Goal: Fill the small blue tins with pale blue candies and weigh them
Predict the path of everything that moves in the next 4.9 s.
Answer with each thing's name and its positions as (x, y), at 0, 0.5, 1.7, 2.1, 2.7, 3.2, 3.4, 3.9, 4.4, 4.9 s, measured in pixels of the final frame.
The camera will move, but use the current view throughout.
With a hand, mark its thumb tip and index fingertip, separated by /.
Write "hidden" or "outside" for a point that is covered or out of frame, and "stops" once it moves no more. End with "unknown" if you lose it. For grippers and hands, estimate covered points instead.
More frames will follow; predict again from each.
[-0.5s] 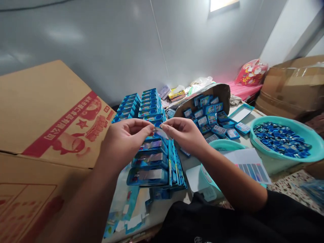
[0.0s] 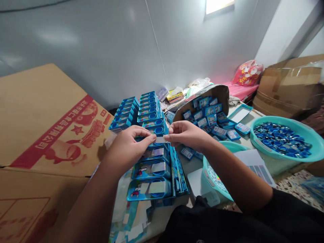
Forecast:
sheet of holographic stickers: (255, 169) (255, 169) (232, 165) (236, 171) (251, 175) (257, 175) (252, 173) (240, 172) (251, 166) (251, 166)
small holographic sticker: hidden hidden hidden hidden hidden (235, 157) (230, 164) (213, 199) (159, 127) (157, 120)
right hand: (159, 142)/(171, 136) (160, 142)/(169, 134) (227, 156)/(227, 154) (222, 157)/(222, 153) (241, 157)/(236, 161) (246, 156)/(240, 159) (246, 153)/(240, 157) (229, 152)/(228, 155) (164, 131)/(158, 127) (158, 121)/(153, 115)

